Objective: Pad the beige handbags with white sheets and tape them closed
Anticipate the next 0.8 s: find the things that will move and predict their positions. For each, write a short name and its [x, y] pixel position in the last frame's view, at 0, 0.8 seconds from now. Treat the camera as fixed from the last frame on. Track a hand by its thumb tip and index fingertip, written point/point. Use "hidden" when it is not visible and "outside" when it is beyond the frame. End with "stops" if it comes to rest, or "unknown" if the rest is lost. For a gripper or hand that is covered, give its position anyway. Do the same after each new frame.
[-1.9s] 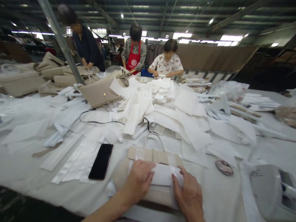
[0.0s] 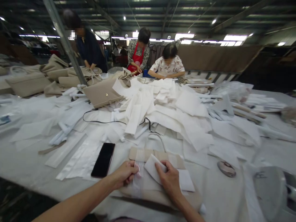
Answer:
right hand: [157, 163]/[158, 164] [147, 164]/[147, 168]

